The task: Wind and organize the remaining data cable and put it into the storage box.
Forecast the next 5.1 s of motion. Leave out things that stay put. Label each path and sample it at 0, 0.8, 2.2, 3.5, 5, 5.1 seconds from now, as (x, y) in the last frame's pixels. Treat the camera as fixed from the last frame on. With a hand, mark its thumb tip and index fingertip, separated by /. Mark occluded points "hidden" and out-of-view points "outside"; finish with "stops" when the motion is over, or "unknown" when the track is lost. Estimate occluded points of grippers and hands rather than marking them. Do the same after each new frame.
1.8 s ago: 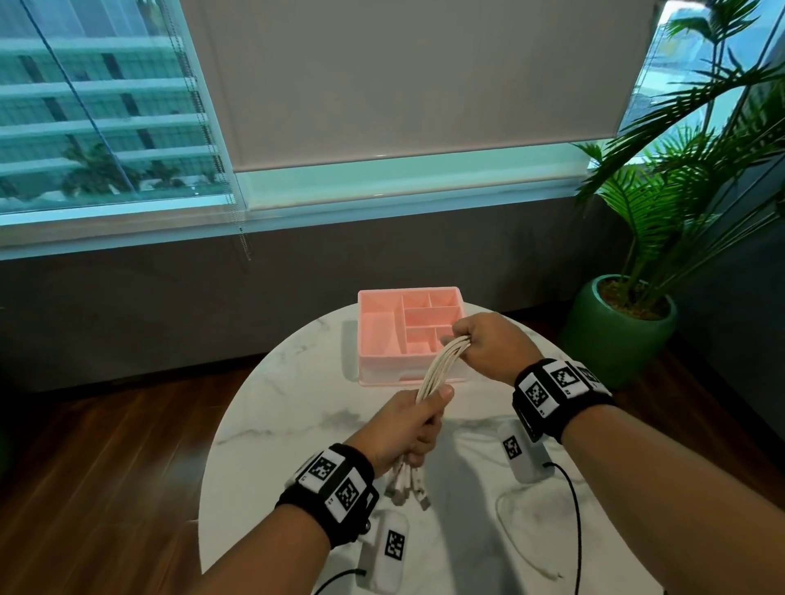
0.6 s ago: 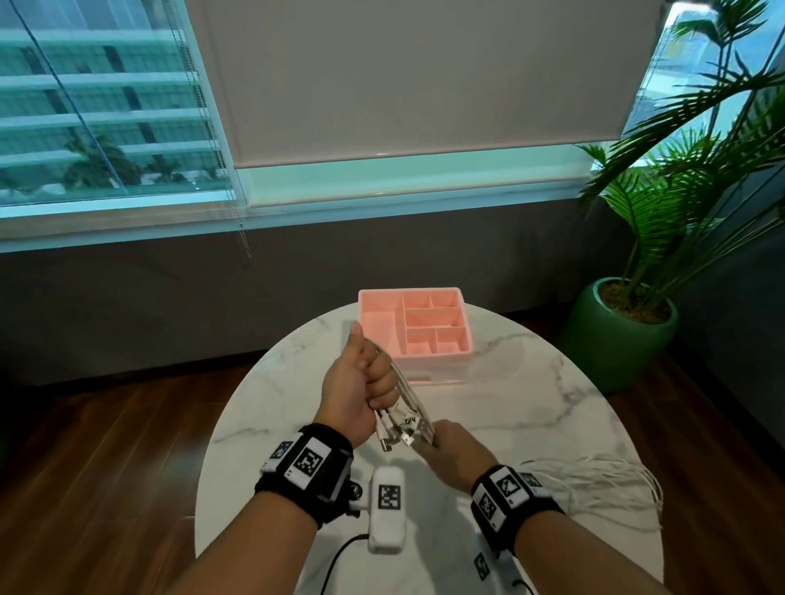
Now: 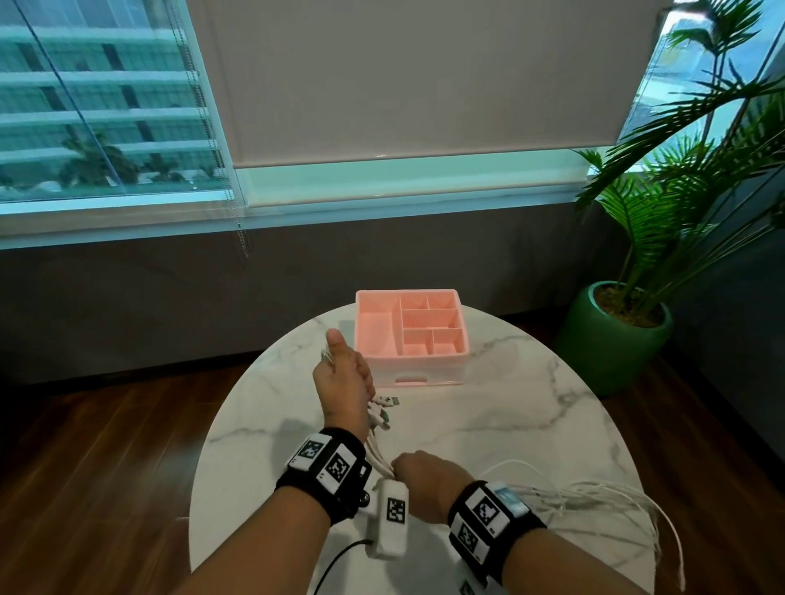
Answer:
bundle of white data cables: (374, 423) (378, 432) (430, 433) (421, 445) (400, 390) (401, 387)
left hand: (328, 329)/(352, 373) (340, 343)/(360, 385) (427, 375)/(415, 419) (430, 386)/(411, 431) (372, 340)/(365, 378) (369, 337)/(363, 375)
right hand: (388, 486)/(402, 491) (399, 481)/(424, 483) (407, 405)/(420, 404) (429, 380)/(443, 391) (439, 399)/(472, 414) (441, 396)/(469, 412)

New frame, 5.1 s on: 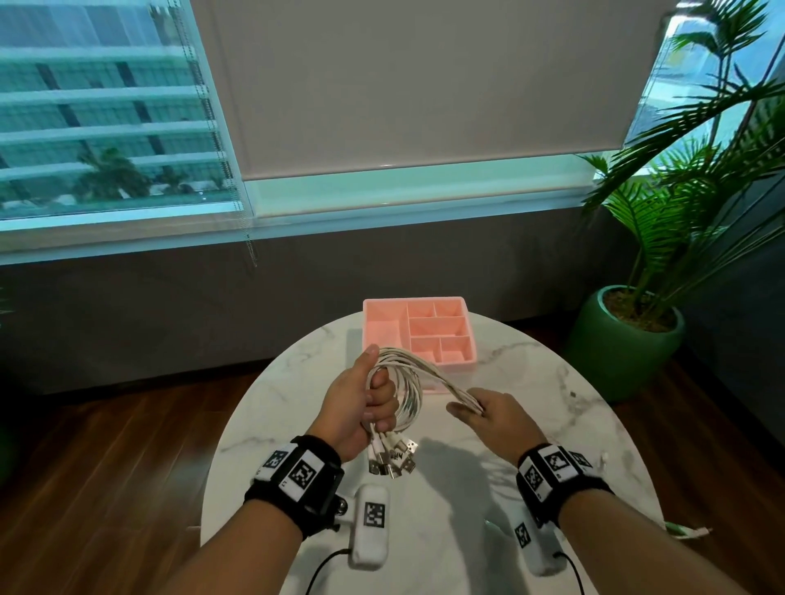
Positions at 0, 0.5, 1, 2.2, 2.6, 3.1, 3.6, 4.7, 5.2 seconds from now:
bundle of white data cables: (408, 396) (407, 389) (410, 386) (382, 370) (413, 443) (431, 443) (442, 449) (427, 422) (420, 404)
left hand: (377, 347)/(371, 386) (368, 336)/(370, 371) (354, 333)/(370, 369) (400, 363)/(400, 371) (417, 384)/(430, 420) (455, 420)/(441, 426) (452, 429)/(448, 430) (431, 389)/(407, 405) (408, 370)/(386, 395)
right hand: (449, 405)/(477, 421) (428, 421)/(453, 439) (423, 434)/(438, 443) (407, 446)/(403, 446) (412, 440)/(424, 401) (429, 418)/(419, 399) (420, 412)/(429, 411) (440, 383)/(446, 395) (427, 410)/(440, 431)

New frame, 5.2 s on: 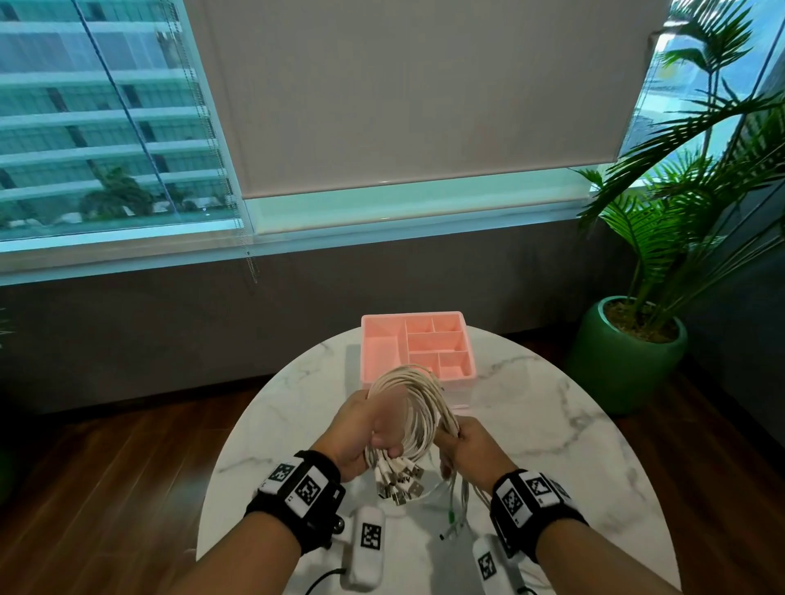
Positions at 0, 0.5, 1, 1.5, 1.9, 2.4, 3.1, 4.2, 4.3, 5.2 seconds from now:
bundle of white data cables: (417, 423) (410, 396) (391, 393) (377, 401) (357, 387) (395, 453) (413, 474) (377, 432) (377, 433) (391, 447)
left hand: (404, 389)/(383, 415) (383, 363)/(373, 389) (365, 371)/(372, 388) (356, 366)/(359, 378) (381, 373)/(367, 377) (406, 390)/(396, 421) (437, 420)/(444, 459) (371, 362)/(387, 399) (372, 361)/(386, 402) (376, 360)/(409, 396)
right hand: (426, 428)/(439, 449) (421, 432)/(435, 453) (408, 476)/(407, 471) (395, 486)/(395, 474) (406, 472)/(401, 469) (411, 468)/(400, 464) (431, 459)/(417, 438) (417, 459)/(415, 455) (398, 455)/(407, 459) (392, 427)/(383, 411)

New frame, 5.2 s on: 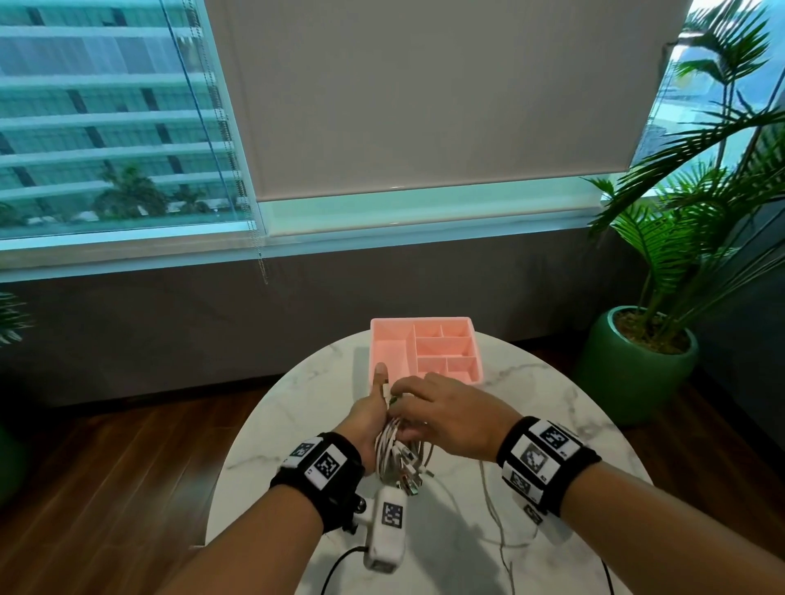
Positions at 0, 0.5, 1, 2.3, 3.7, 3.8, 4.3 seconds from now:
bundle of white data cables: (399, 449) (415, 458) (417, 456) (430, 457) (361, 369) (361, 371) (387, 403)
left hand: (386, 362)/(417, 399) (399, 365)/(430, 414) (386, 358)/(440, 410) (447, 430)/(445, 429) (360, 364)/(362, 369) (359, 369)/(362, 372) (380, 386)/(371, 397)
right hand: (401, 429)/(392, 413) (403, 399)/(402, 397) (405, 386)/(410, 395) (414, 384)/(429, 406) (409, 465)/(406, 470) (409, 468)/(407, 475) (460, 384)/(447, 362)

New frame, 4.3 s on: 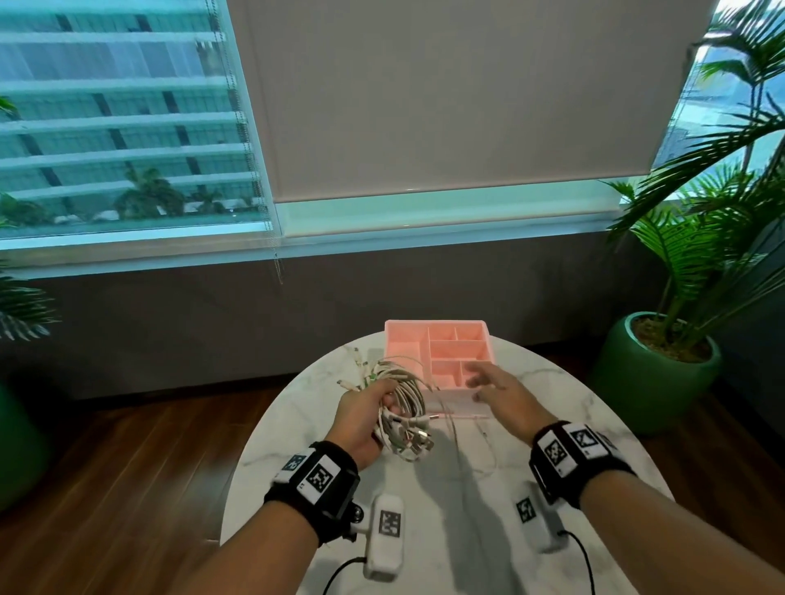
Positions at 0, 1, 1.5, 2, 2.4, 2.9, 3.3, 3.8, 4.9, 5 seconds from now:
bundle of white data cables: (402, 405) (432, 409) (419, 401) (424, 402) (435, 418) (419, 390) (398, 382) (379, 380) (425, 436) (423, 438)
left hand: (395, 388)/(387, 399) (424, 388)/(420, 392) (409, 382)/(406, 384) (413, 385)/(404, 387) (430, 400)/(424, 400) (408, 372)/(400, 380) (390, 371)/(388, 388) (399, 379)/(392, 396) (455, 449)/(456, 417) (448, 451)/(453, 422)
right hand: (476, 388)/(463, 366) (453, 385)/(435, 388) (439, 377)/(438, 389) (462, 368)/(449, 375) (455, 363)/(447, 381) (452, 382)/(453, 412) (424, 447)/(412, 444) (416, 470)/(424, 470) (444, 430)/(432, 406) (446, 436)/(433, 411)

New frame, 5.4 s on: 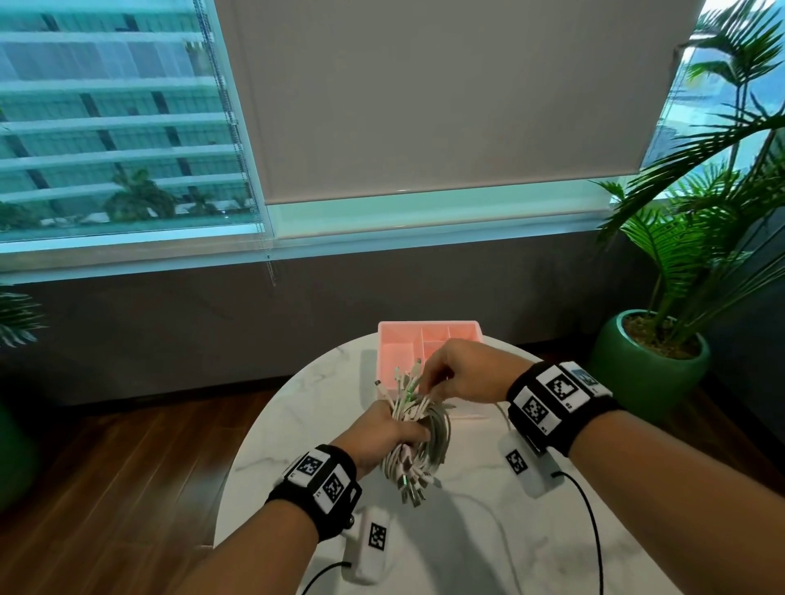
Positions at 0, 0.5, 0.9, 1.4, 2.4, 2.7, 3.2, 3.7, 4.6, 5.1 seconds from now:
bundle of white data cables: (420, 442) (437, 428) (431, 408) (397, 375) (426, 443) (425, 430) (416, 396) (369, 371) (434, 447) (437, 468)
left hand: (427, 436)/(427, 431) (433, 410)/(434, 414) (420, 386)/(424, 392) (390, 366)/(385, 380) (410, 388)/(430, 426) (415, 383)/(424, 412) (389, 353)/(401, 377) (373, 355)/(381, 376) (435, 434)/(437, 417) (437, 441)/(430, 451)
right hand: (430, 396)/(422, 394) (446, 379)/(430, 379) (451, 386)/(433, 387) (424, 436)/(408, 445) (434, 365)/(428, 367) (441, 367)/(436, 375) (443, 385)/(440, 403) (385, 456)/(385, 474) (420, 411)/(415, 398) (426, 444)/(426, 379)

